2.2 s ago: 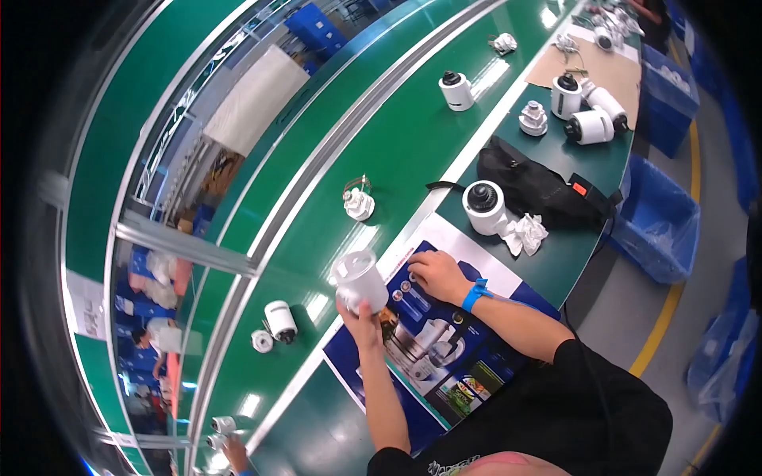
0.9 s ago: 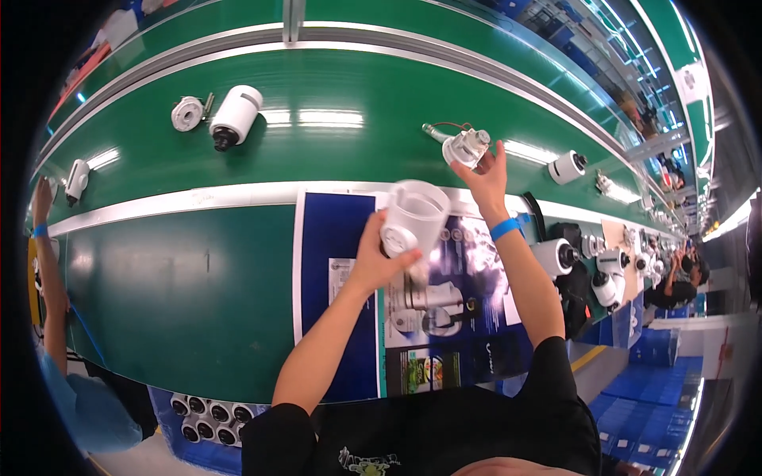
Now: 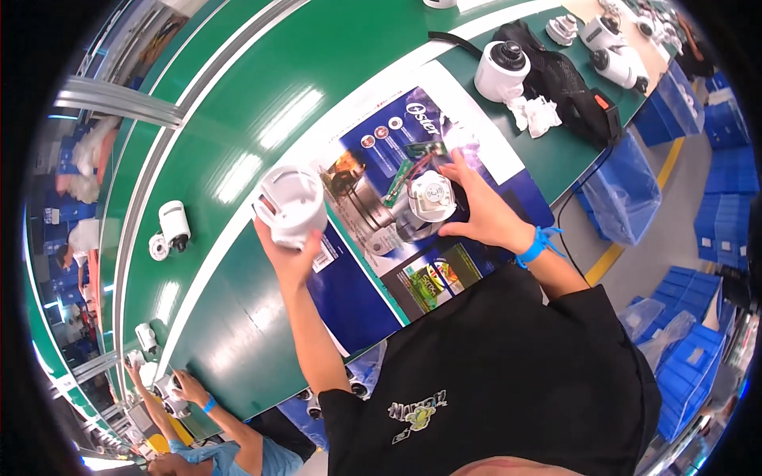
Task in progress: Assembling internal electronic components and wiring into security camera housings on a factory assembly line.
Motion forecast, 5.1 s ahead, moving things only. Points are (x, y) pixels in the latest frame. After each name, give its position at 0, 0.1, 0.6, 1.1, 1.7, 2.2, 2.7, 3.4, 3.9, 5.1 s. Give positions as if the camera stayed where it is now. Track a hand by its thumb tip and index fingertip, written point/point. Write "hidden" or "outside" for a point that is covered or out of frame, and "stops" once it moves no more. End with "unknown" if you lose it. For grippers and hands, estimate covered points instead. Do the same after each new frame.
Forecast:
white cylindrical plastic housing: (292, 207) (316, 218) (337, 219) (343, 217) (342, 218) (343, 218) (340, 222) (336, 228) (364, 234) (399, 225)
white motor assembly with wired green circuit boards: (431, 196) (437, 195) (437, 195) (437, 195) (437, 195) (435, 191) (467, 157) stops
left hand: (316, 229)/(266, 201) (333, 247)/(285, 208) (348, 242)/(307, 209) (350, 240)/(314, 205) stops
right hand: (444, 229)/(452, 150) (466, 225)/(467, 152) (385, 147)/(378, 140) (416, 168)/(409, 168) (414, 165)/(425, 158) (429, 217)/(455, 161) (477, 172)/(470, 127) (437, 227)/(421, 215) (447, 202)/(444, 188) (451, 215)/(442, 201)

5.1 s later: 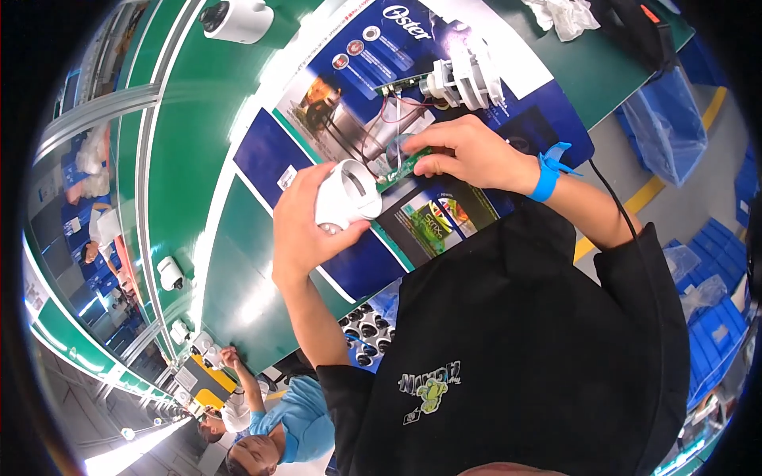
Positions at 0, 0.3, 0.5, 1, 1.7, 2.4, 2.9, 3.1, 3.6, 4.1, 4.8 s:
white cylindrical plastic housing: (346, 196) (352, 188) (358, 183) (360, 183) (361, 179) (357, 179) (361, 178) (363, 177) (362, 179) (355, 183) (355, 187)
left hand: (361, 222)/(334, 166) (366, 211)/(341, 158) (373, 205)/(345, 153) (377, 200)/(343, 154) (378, 196)/(344, 149) (375, 197)/(338, 151) unknown
right hand: (420, 170)/(406, 150) (418, 181)/(411, 164) (425, 180)/(417, 165) (422, 172)/(415, 159) (420, 170)/(417, 158) (420, 169)/(418, 159) (420, 168)/(417, 158) (421, 169)/(419, 159) (421, 172)/(418, 162) (418, 182)/(416, 171) (407, 181)/(406, 173)

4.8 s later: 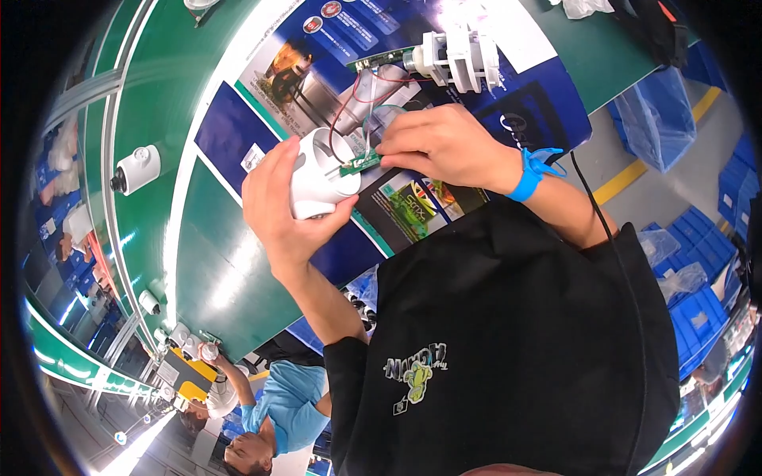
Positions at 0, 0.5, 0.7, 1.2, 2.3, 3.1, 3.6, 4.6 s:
white cylindrical plastic housing: (323, 174) (328, 177) (334, 177) (350, 172) (327, 165) (310, 114) (310, 134) (312, 132)
left hand: (347, 190)/(299, 142) (352, 195)/(309, 144) (355, 195)/(310, 145) (373, 192)/(329, 131) (355, 192)/(297, 125) (338, 162)/(288, 86) (327, 159)/(286, 107) (329, 153)/(283, 118)
right hand: (389, 164)/(388, 154) (366, 179)/(362, 150) (396, 163)/(384, 127) (371, 161)/(376, 182) (398, 97)/(382, 82) (400, 79)/(381, 78) (387, 84)/(376, 87) (389, 89)/(376, 87)

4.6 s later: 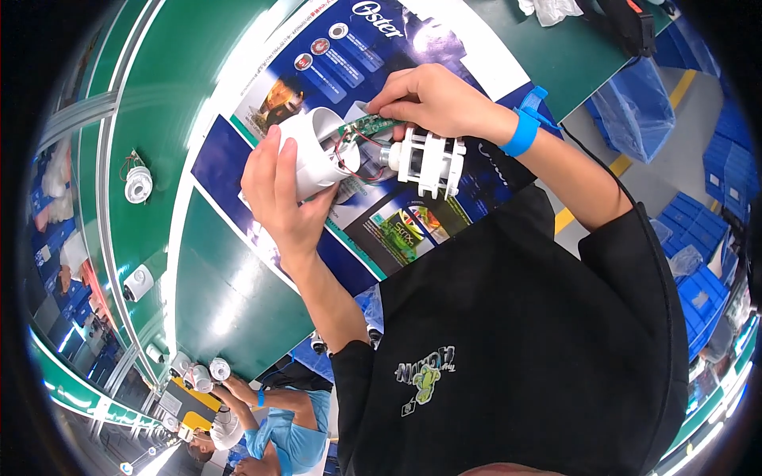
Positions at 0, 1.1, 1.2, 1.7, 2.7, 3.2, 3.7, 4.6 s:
white cylindrical plastic housing: (317, 152) (315, 165) (316, 165) (329, 162) (315, 167) (325, 152) (328, 133) (307, 183)
white motor assembly with wired green circuit boards: (429, 163) (429, 163) (429, 163) (429, 163) (429, 163) (429, 163) (429, 163) (375, 200)
left hand: (332, 172)/(292, 138) (338, 173)/(296, 160) (341, 173)/(296, 161) (357, 172)/(304, 158) (354, 178)/(276, 165) (354, 166)/(290, 150) (366, 148)/(280, 125) (353, 194)/(273, 146)
right hand: (385, 109)/(372, 108) (370, 117)/(359, 114) (375, 111)/(359, 110) (368, 123)/(350, 115) (356, 149)/(331, 144) (356, 135)/(345, 124) (405, 110)/(386, 85) (401, 236)/(391, 156)

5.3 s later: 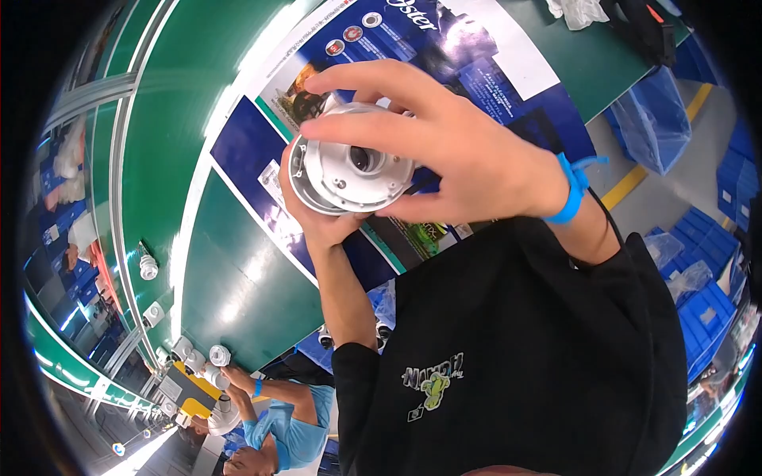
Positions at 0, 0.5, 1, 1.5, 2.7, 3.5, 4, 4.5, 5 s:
white cylindrical plastic housing: (317, 178) (353, 173) (373, 149) (390, 134) (414, 159) (371, 151) (379, 139) (379, 149) (396, 148)
white motor assembly with wired green circuit boards: (360, 158) (355, 170) (329, 132) (340, 111) (405, 170) (376, 182) (384, 191) (384, 210) (395, 152)
left hand: (376, 196)/(302, 133) (365, 226)/(314, 135) (377, 219)/(258, 106) (384, 137)/(381, 33) (467, 172)/(483, 119) (439, 177)/(411, 98) (461, 197)/(377, 124) (452, 216)/(350, 169) (457, 162)/(404, 55)
right hand: (379, 198)/(318, 147) (388, 228)/(326, 93) (386, 194)/(341, 73) (427, 178)/(403, 40) (449, 193)/(401, 64) (402, 169)/(395, 74) (397, 158)/(417, 78) (392, 159)/(410, 114) (394, 199)/(402, 45)

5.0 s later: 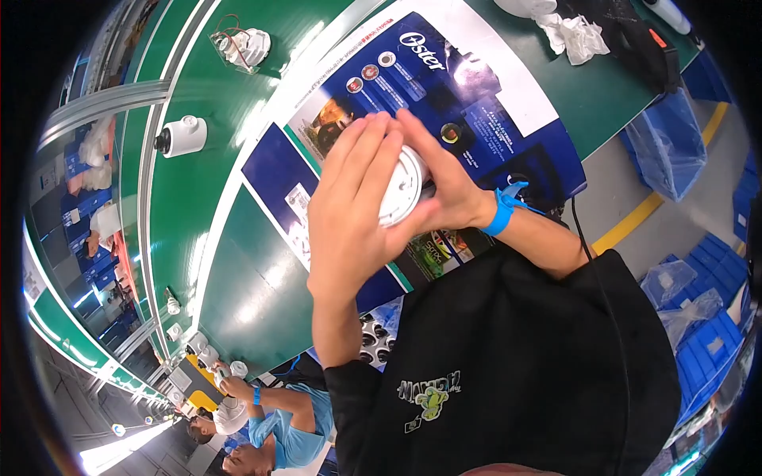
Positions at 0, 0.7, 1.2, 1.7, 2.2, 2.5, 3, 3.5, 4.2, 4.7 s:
white cylindrical plastic housing: (402, 184) (310, 110) (216, 57) (158, 221) stops
white motor assembly with wired green circuit boards: (399, 190) (282, 93) (202, 58) hidden hidden hidden hidden hidden hidden hidden
crumpled white tissue: (575, 37) (575, 37) (575, 37) (542, 61) (473, 126) (400, 156) (412, 164) (366, 149) (404, 169) (406, 155)
left hand: (438, 205)/(398, 127) (304, 97)/(257, 77) (199, 40)/(189, 55) (224, 75)/(179, 81) (361, 259)/(323, 249) (367, 247)/(347, 233) (356, 243)/(342, 232) (307, 186)/(302, 179) (346, 195)/(331, 196) (357, 215)/(327, 195)
right hand: (394, 228)/(401, 113) (433, 131)/(442, 31) (540, 91)/(551, 61) (544, 93)/(568, 64) (444, 197)/(449, 170) (370, 218)/(361, 195) (381, 228)/(363, 188) (383, 182)/(362, 145) (375, 173)/(371, 165) (418, 154)/(413, 150)

